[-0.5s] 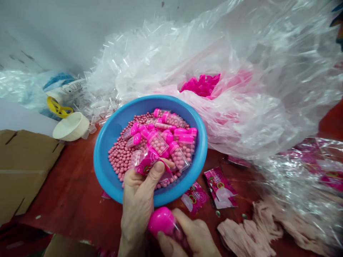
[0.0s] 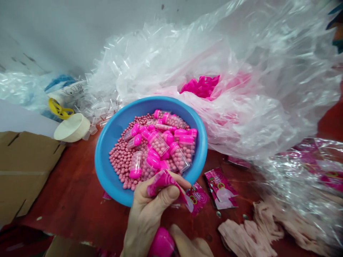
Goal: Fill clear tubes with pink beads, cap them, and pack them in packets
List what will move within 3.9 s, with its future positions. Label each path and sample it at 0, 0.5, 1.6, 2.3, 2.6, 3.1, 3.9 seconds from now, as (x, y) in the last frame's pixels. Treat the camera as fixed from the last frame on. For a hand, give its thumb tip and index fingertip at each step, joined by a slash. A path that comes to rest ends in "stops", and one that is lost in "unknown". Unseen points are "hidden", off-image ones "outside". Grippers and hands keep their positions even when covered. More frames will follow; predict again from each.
clear bead-filled tube with pink cap: hidden (243, 219) (226, 211) (201, 211) (199, 216) (201, 216) (205, 209)
pink and clear printed packet: (169, 187) (166, 185) (174, 198) (170, 190) (171, 194) (178, 199) (184, 189)
left hand: (179, 180)/(186, 186) (160, 167)/(175, 168) (175, 198)/(177, 191) (169, 178)/(169, 175) (173, 184)/(175, 177) (182, 194)/(186, 182) (182, 200)/(166, 163)

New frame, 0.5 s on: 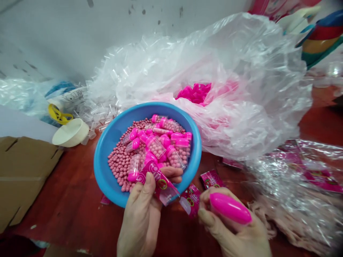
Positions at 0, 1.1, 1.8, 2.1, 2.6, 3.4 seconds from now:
clear bead-filled tube with pink cap: (230, 213) (216, 207) (195, 208) (193, 213) (195, 214) (198, 207)
pink and clear printed packet: (162, 184) (169, 196) (165, 189) (166, 193) (174, 198) (180, 189)
left hand: (156, 168)/(170, 169) (170, 196)/(172, 190) (165, 178)/(164, 176) (168, 184)/(170, 177) (177, 193)/(181, 182) (176, 197)/(162, 164)
right hand: (192, 204)/(203, 204) (187, 192)/(191, 194) (186, 225)/(188, 180) (182, 226)/(185, 179) (181, 227)/(181, 183) (180, 222)/(192, 188)

